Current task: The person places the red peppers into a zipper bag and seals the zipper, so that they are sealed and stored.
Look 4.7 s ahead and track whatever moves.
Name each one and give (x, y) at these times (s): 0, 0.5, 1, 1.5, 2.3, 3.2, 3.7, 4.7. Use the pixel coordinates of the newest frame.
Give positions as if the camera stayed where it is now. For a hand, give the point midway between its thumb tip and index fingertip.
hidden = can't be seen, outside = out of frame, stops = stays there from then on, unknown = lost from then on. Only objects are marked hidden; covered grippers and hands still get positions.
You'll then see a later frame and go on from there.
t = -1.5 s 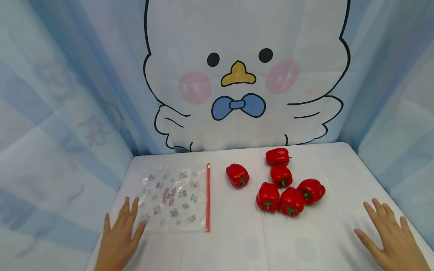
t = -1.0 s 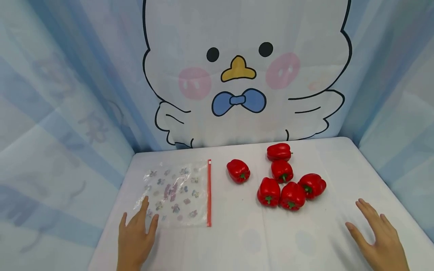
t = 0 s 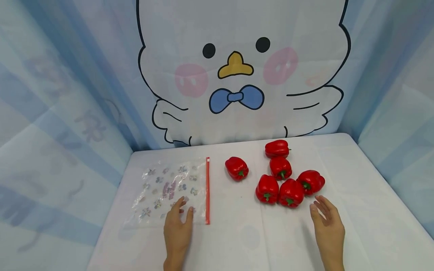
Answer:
clear patterned zipper bag with red zip: (171, 191) (171, 191) (171, 191) (170, 191) (169, 188) (175, 185) (178, 186) (178, 189)
red bell pepper: (291, 193) (291, 193) (292, 193) (291, 194) (294, 190) (256, 186) (230, 190) (210, 187)
left hand: (189, 202) (207, 198) (209, 200) (207, 203) (199, 198) (199, 198) (199, 200) (201, 200)
right hand: (315, 198) (301, 196) (297, 196) (297, 195) (301, 196) (264, 193) (236, 193) (216, 188)

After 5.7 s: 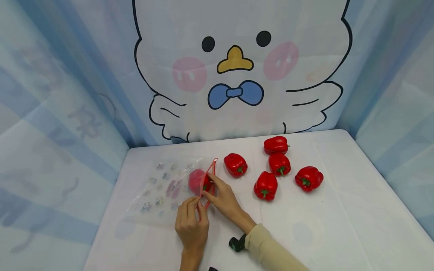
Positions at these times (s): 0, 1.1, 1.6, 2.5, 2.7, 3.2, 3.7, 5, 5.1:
right hand: (206, 183) (208, 184) (218, 185) (256, 185) (269, 185) (274, 187) (271, 189) stops

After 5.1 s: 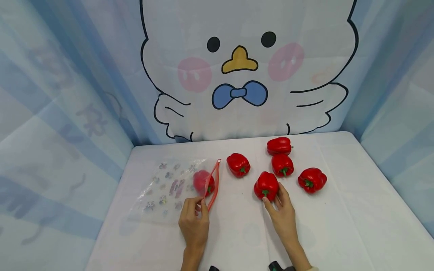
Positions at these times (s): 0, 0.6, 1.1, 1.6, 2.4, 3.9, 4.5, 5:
red bell pepper: (266, 186) (240, 188) (223, 193) (218, 195) (211, 195) (206, 177) stops
right hand: (271, 189) (247, 192) (230, 194) (226, 195) (216, 193) (212, 180) (214, 181) (224, 175)

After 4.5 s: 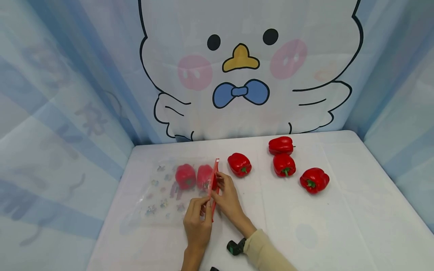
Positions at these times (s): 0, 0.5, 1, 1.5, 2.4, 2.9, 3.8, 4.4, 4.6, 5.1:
red bell pepper: (239, 164) (239, 164) (239, 164) (240, 164) (237, 171) (233, 182) (217, 195) (208, 195) (205, 195) (201, 196)
right hand: (214, 181) (225, 175) (244, 167) (243, 165) (242, 173) (240, 183) (224, 195) (217, 194) (215, 195) (211, 198)

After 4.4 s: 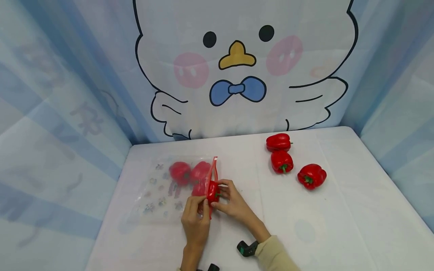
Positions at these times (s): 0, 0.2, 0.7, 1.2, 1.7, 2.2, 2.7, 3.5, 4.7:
red bell pepper: (206, 193) (204, 193) (199, 194) (193, 195) (190, 195) stops
right hand: (215, 192) (213, 193) (209, 196) (209, 198) (211, 197) (226, 191) (264, 172) (326, 168) (325, 176)

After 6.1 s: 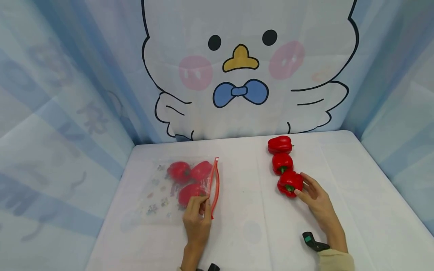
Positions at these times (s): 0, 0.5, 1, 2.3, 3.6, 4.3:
red bell pepper: (290, 184) (275, 186) (258, 185) (216, 193) (202, 193) (201, 193)
right hand: (298, 180) (282, 183) (265, 182) (223, 189) (209, 193) (212, 192)

